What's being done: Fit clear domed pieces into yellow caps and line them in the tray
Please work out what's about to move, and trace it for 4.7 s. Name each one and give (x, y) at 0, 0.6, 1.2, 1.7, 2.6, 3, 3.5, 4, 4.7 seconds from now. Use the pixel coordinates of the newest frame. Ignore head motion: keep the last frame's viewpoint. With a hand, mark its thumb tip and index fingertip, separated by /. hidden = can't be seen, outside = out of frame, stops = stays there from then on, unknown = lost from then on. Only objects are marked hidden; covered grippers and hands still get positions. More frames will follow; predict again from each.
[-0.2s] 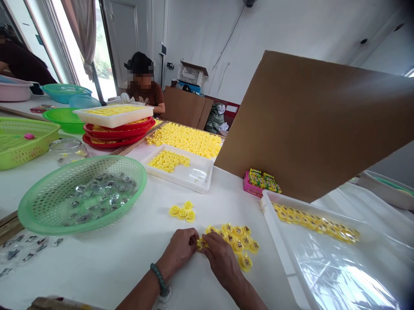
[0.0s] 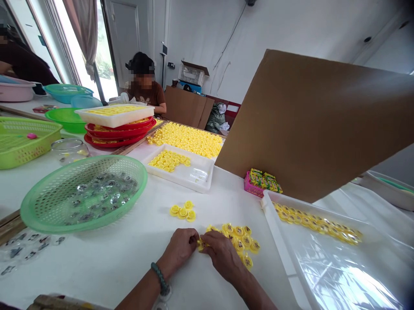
yellow cap: (201, 245) (199, 254) (202, 251) stops
clear domed piece: (200, 242) (199, 247) (208, 247) (209, 244) (209, 246) (216, 245) (216, 243) (214, 245) (204, 248)
left hand: (193, 244)/(199, 245) (194, 241)/(199, 244) (200, 237)/(200, 242) (207, 242)/(205, 243) (208, 242)/(207, 243) (212, 244)/(211, 248) (210, 242)/(208, 245) (199, 244)/(202, 238) (198, 248)/(203, 250)
right hand: (208, 247)/(203, 251) (205, 255)/(202, 260) (211, 252)/(211, 234) (207, 248)/(207, 237) (209, 249)/(209, 237) (211, 248)/(213, 241) (211, 250)/(210, 237) (213, 249)/(209, 238) (203, 251)/(206, 257)

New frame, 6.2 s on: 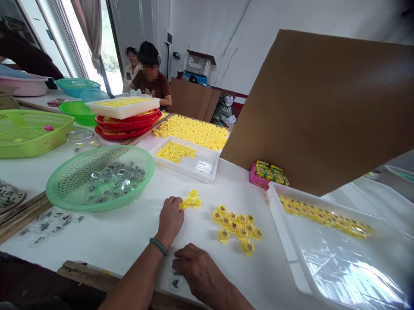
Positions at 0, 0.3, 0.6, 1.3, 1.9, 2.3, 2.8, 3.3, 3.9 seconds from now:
yellow cap: (181, 205) (191, 215) (197, 219) hidden hidden (197, 223) (197, 223) (205, 224) (207, 228)
clear domed piece: (175, 263) (199, 252) (213, 235) (208, 222) (208, 218) (204, 217) (208, 218) (207, 223) (208, 228)
left hand: (179, 208)/(183, 204) (190, 218)/(192, 214) (198, 223)/(199, 215) (208, 219)/(206, 221) (207, 219)/(207, 220) (205, 213)/(204, 214) (196, 211)/(199, 208) (197, 220)/(203, 214) (199, 225)/(207, 224)
right hand: (178, 270)/(175, 277) (201, 252)/(195, 250) (216, 232)/(214, 234) (211, 217)/(210, 223) (213, 220)/(210, 218) (203, 218)/(201, 215) (206, 222)/(205, 212) (211, 229)/(206, 222) (213, 233)/(208, 228)

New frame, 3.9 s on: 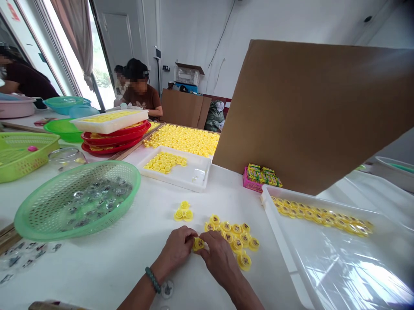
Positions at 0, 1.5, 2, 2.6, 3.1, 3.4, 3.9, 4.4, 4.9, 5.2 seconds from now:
yellow cap: (198, 244) (197, 244) (209, 229) (218, 249) hidden hidden hidden hidden hidden hidden
clear domed piece: (199, 243) (198, 242) (210, 227) (217, 248) hidden hidden hidden hidden hidden hidden
yellow cap: (179, 214) (179, 214) (179, 216) (182, 221) (189, 230) (190, 231) (190, 231) (190, 231) (189, 232) (197, 240)
clear domed piece: (167, 289) (167, 289) (167, 289) (167, 278) (203, 234) (198, 233) (198, 234) (197, 239) (205, 234) (199, 239)
left hand: (189, 241)/(198, 239) (199, 235)/(194, 238) (181, 221)/(182, 215) (180, 226)/(180, 222) (182, 237)/(187, 224) (193, 233)/(198, 230) (200, 234)/(198, 235) (194, 232)/(191, 238) (186, 237)/(193, 228) (193, 243)/(199, 240)
right hand: (205, 248)/(199, 244) (202, 240)/(200, 247) (213, 231)/(207, 232) (172, 292)/(166, 301) (202, 232)/(200, 228) (199, 235)/(199, 232) (201, 232)/(202, 232) (197, 243)/(194, 231) (205, 238)/(201, 227) (203, 243)/(197, 241)

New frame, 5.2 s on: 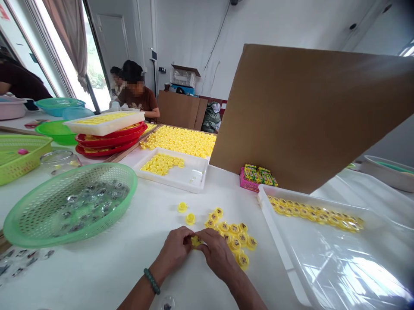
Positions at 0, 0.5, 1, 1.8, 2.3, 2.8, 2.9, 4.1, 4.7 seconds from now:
yellow cap: (195, 241) (196, 243) (198, 243) (207, 243) (215, 250) (215, 250) (215, 250) hidden hidden
clear domed piece: (197, 240) (198, 242) (198, 241) (207, 241) (215, 248) (215, 248) (215, 248) hidden hidden
yellow cap: (191, 219) (191, 219) (191, 219) (191, 219) (191, 219) (191, 219) (191, 219) (191, 219) (189, 237)
clear domed piece: (168, 304) (168, 304) (168, 304) (168, 304) (168, 304) (177, 268) (179, 261) (211, 230) (213, 233)
left hand: (191, 244)/(197, 241) (192, 241)/(198, 239) (203, 236)/(194, 238) (184, 224)/(185, 225) (179, 221)/(181, 221) (179, 217)/(179, 219) (185, 219)/(186, 224) (193, 220)/(192, 224) (189, 238)/(194, 234)
right hand: (202, 243)/(195, 242) (204, 243)/(199, 248) (202, 243)/(197, 242) (200, 243)/(195, 233) (176, 282)/(169, 290) unknown

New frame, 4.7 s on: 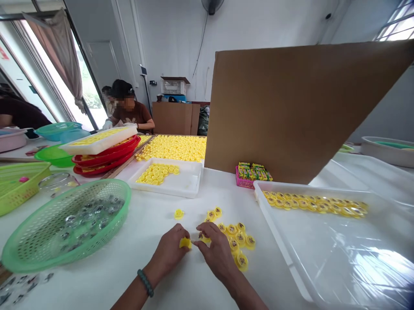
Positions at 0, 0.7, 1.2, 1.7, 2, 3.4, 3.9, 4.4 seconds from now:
yellow cap: (185, 244) (187, 252) (188, 256) (190, 259) (189, 259) hidden hidden hidden
clear domed piece: (201, 237) (190, 251) (187, 254) (191, 255) (190, 256) hidden hidden hidden
left hand: (185, 245)/(189, 240) (178, 256)/(186, 249) (181, 253)/(188, 250) (190, 251)/(189, 253) (188, 250)/(187, 255) (123, 201)/(116, 197) (116, 220)/(123, 207) (113, 219)/(114, 217)
right hand: (200, 240)/(197, 231) (195, 254)/(188, 250) (192, 257)/(188, 258) (190, 262)/(191, 258) (193, 258)/(190, 260) unknown

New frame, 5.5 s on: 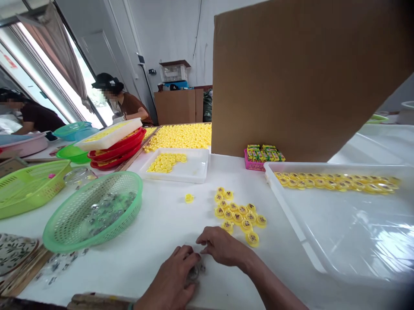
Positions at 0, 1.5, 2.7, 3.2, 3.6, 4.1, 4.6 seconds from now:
yellow cap: (190, 198) (190, 198) (190, 198) (190, 198) (190, 199) (188, 219) (198, 234)
handful of clear domed pieces: (195, 271) (195, 260) stops
clear domed piece: hidden (195, 229) (198, 223) (204, 222) (209, 215) (201, 221) (201, 226)
left hand: (190, 289)/(203, 267) (194, 226)/(197, 227) (195, 221)/(195, 221) (204, 218)/(202, 221) (196, 199)/(196, 192) (195, 215)/(192, 216) (191, 223)/(194, 229)
right hand: (206, 250)/(197, 245) (198, 228)/(202, 233) (205, 226)/(199, 226) (204, 225)/(200, 220) (207, 219)/(204, 207) (203, 229)/(201, 221) (204, 231)/(197, 224)

